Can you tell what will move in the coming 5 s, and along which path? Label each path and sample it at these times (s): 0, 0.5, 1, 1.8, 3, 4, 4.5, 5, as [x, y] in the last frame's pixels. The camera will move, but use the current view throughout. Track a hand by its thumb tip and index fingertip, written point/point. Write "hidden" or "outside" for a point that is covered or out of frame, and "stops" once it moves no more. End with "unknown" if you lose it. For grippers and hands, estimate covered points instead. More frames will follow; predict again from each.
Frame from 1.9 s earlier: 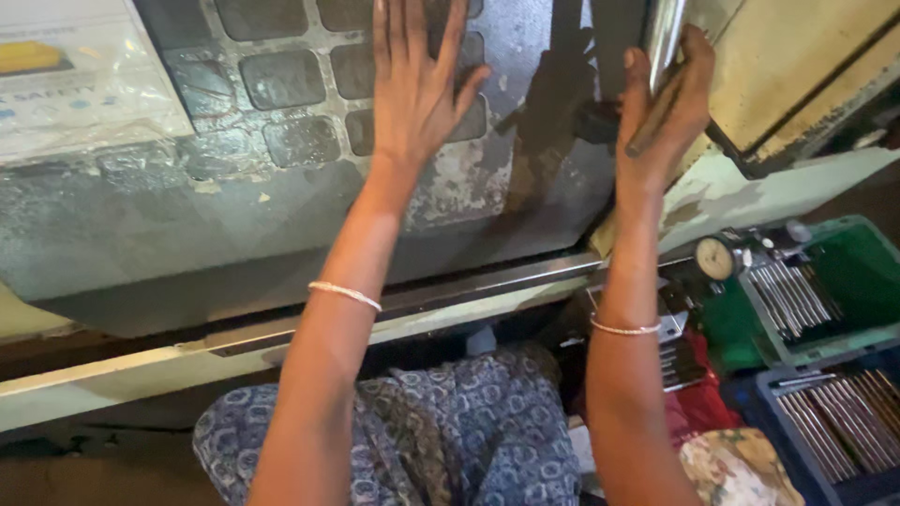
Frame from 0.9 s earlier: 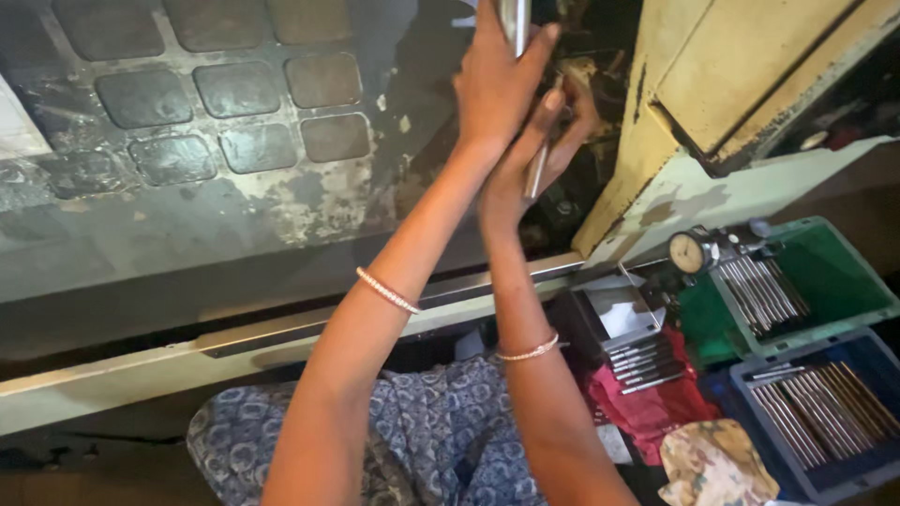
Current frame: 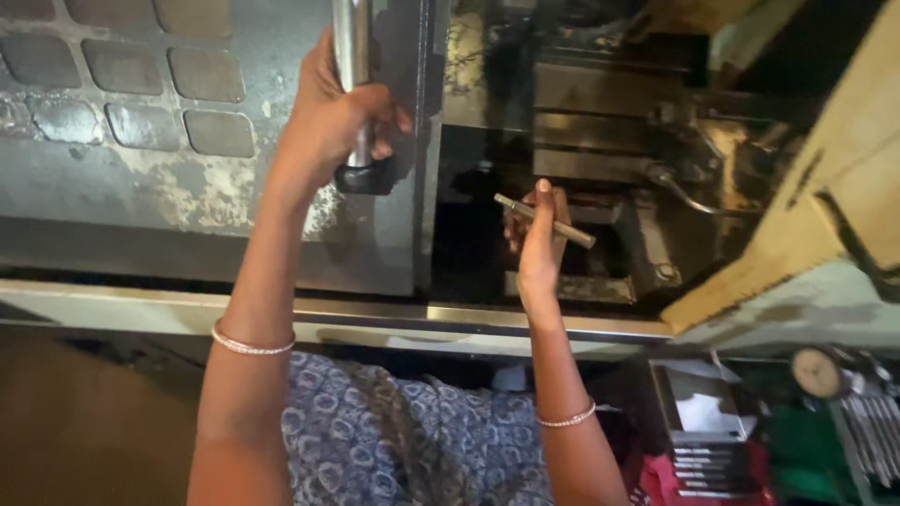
grey sliding machine door: [143, 126] [39, 112] [36, 103] [36, 103] [38, 108] [28, 105] [24, 106] [33, 118]
dull steel rod: [544, 221] [454, 155] [419, 125] [431, 113] [403, 91] stops
shiny machined steel rod: hidden [405, 93] [407, 104] [451, 98] [453, 109] [451, 113] [438, 172] [479, 246]
left hand: [384, 100]/[375, 40] [255, 54]/[234, 47] [256, 47]/[226, 34] [261, 50]/[223, 33] [252, 36]/[207, 39] [250, 33]/[209, 35] [250, 30]/[198, 32] [245, 58]/[222, 40]
right hand: [547, 188]/[529, 209] [452, 127]/[447, 142] [435, 100]/[427, 103] [463, 82]/[452, 92] [437, 103]/[446, 100] [434, 105]/[440, 102] [426, 135]/[431, 132] [468, 199]/[471, 199]

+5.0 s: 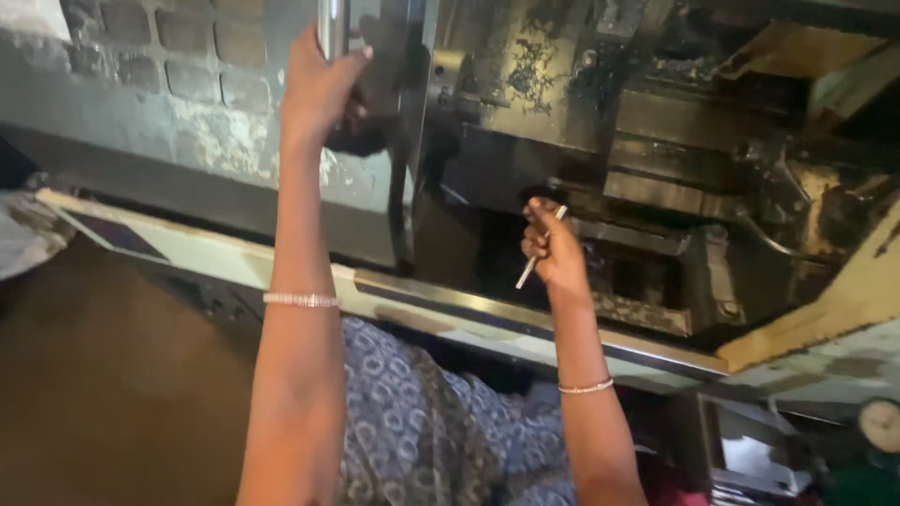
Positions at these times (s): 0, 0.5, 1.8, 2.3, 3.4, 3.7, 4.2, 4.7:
grey sliding machine door: [193, 80] [274, 79] [516, 142] [576, 153] [599, 159] stops
shiny machined steel rod: [541, 247] [589, 278] outside outside outside [800, 413] [788, 443] [815, 429]
left hand: [367, 46]/[349, 29] [470, 58]/[467, 81] [844, 142]/[819, 80] outside outside outside outside outside
right hand: [538, 202]/[541, 203] [597, 231]/[600, 232] outside outside outside [779, 408]/[797, 399] [762, 438]/[770, 434] [783, 422]/[792, 425]

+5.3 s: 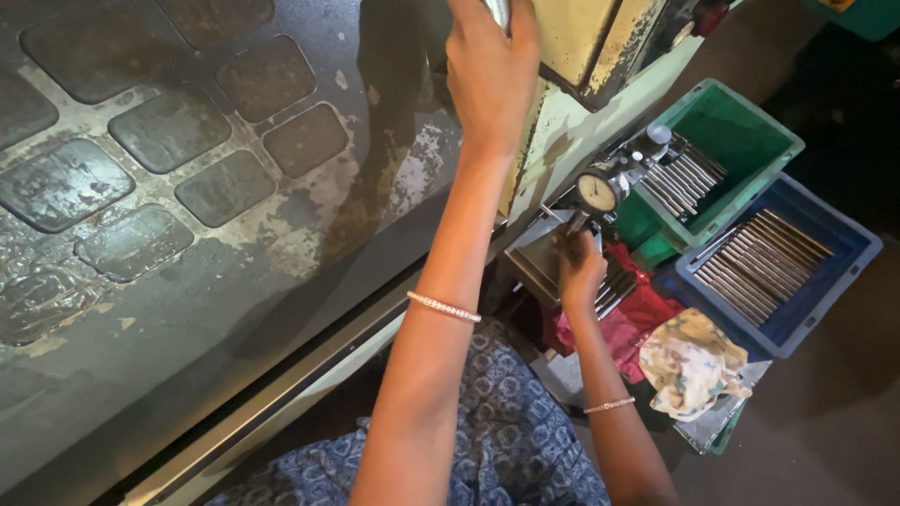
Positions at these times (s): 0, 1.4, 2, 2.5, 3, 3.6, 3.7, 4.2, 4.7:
shiny machined steel rod: [577, 228] [578, 224] [579, 226] [579, 225] [621, 243] [626, 242] [624, 250] [516, 282] [498, 298]
dark metal snap gauge: hidden hidden hidden hidden hidden [607, 244] [598, 242] [479, 287] [453, 302]
left hand: outside outside outside outside outside outside [521, 19]/outside [446, 276]/[472, 264] [414, 306]/[433, 306]
right hand: [558, 241]/[567, 237] [561, 243]/[568, 238] [561, 243]/[570, 240] [562, 242]/[569, 236] [599, 243]/[599, 242] [606, 235]/[611, 241] [601, 243]/[604, 249] [494, 287]/[488, 288] [469, 302]/[466, 293]

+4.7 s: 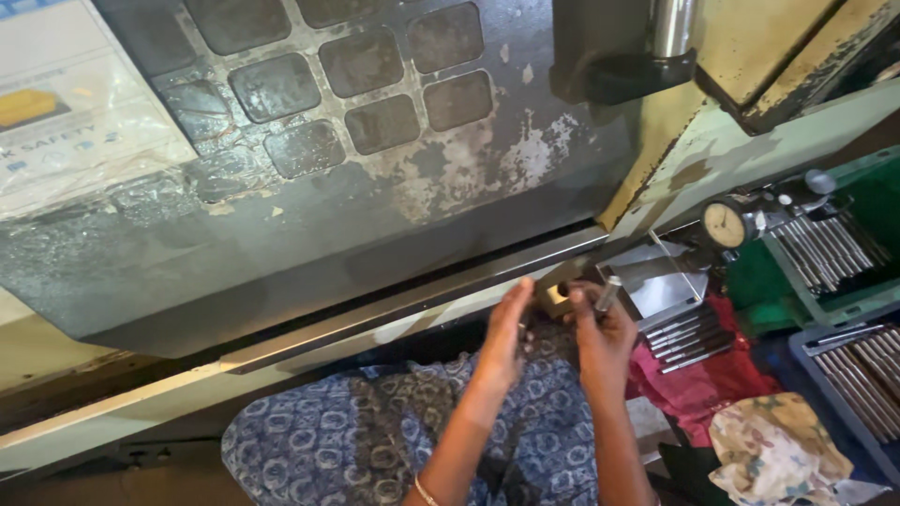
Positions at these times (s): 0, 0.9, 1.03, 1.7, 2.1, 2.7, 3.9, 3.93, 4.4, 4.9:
shiny machined steel rod: [606, 299] [569, 298] [566, 296] [559, 308] [544, 312] [572, 318] [556, 321] [560, 315] [532, 306] [538, 322]
dark metal snap gauge: [560, 291] [550, 316] [542, 319] [541, 324] [535, 318] [553, 324] [527, 261] [527, 261] [548, 255] [567, 271]
grey metal snap gauge: [525, 326] [500, 345] [497, 342] [492, 341] [490, 336] [499, 343] [530, 299] [528, 299] [533, 311] [537, 321]
left hand: [518, 286]/[534, 291] [527, 291]/[535, 315] [527, 291]/[532, 316] [529, 295]/[535, 318] [520, 293]/[535, 304] [542, 295]/[555, 314] [507, 254]/[524, 262] [507, 253]/[524, 262] [529, 255]/[542, 263] [552, 266]/[564, 273]
right hand: [576, 295]/[574, 286] [582, 318]/[586, 296] [580, 318]/[576, 308] [579, 324]/[569, 338] [565, 323]/[551, 338] [565, 341]/[554, 315] [540, 326]/[564, 302] [542, 325]/[567, 301] [546, 323]/[548, 303] [550, 335]/[537, 323]

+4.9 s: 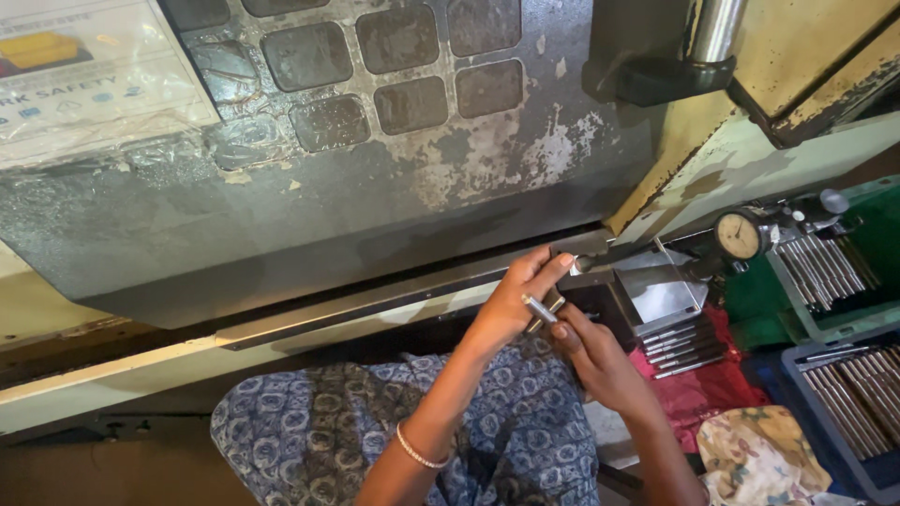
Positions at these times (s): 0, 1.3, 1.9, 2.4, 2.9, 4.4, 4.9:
shiny machined steel rod: [546, 313] [567, 330] [598, 304] [590, 263] [614, 272] [823, 235] hidden
dark metal snap gauge: [579, 264] [518, 255] [511, 244] hidden hidden hidden hidden
grey metal snap gauge: [546, 312] [518, 314] [547, 281] [557, 268] [568, 280] hidden hidden
left hand: [566, 258]/[576, 266] [509, 255]/[517, 265] [493, 254]/[512, 261] [522, 272]/[540, 275] [532, 267]/[548, 282] [533, 275]/[543, 290] [532, 271]/[542, 286]
right hand: [558, 326]/[545, 314] [532, 324]/[550, 340] [561, 301]/[555, 299] [570, 277]/[573, 272] [583, 285]/[580, 282] [808, 244]/[822, 248] [765, 297]/[773, 305]

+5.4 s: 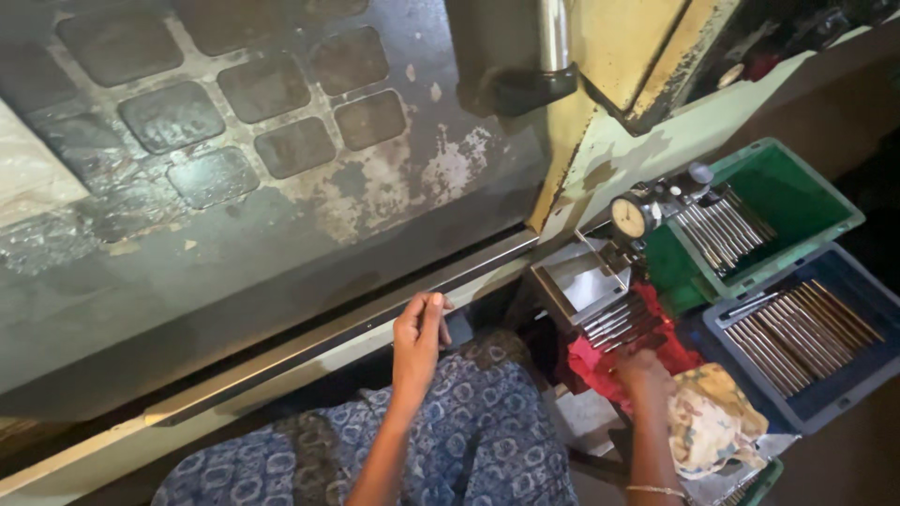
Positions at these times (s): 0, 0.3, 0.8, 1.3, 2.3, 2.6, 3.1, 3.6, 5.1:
steel rod with stepped tip: hidden [637, 362] [518, 337] [532, 292] [412, 88] [411, 94] [413, 96] [413, 99] [407, 104]
left hand: [436, 297]/[451, 309] [427, 294]/[442, 306] [512, 363]/[502, 319] [445, 325]/[442, 299] [328, 95]/[291, 30] [331, 95]/[292, 32] [331, 96]/[294, 30] [331, 97]/[295, 31] [321, 99]/[286, 32]
right hand: [622, 343]/[639, 361] [638, 348]/[632, 357] [533, 323]/[524, 331] [529, 293]/[519, 284] [390, 74]/[387, 55] [386, 77]/[382, 63] [387, 78]/[390, 67] [389, 77]/[390, 67] [384, 84]/[382, 69]

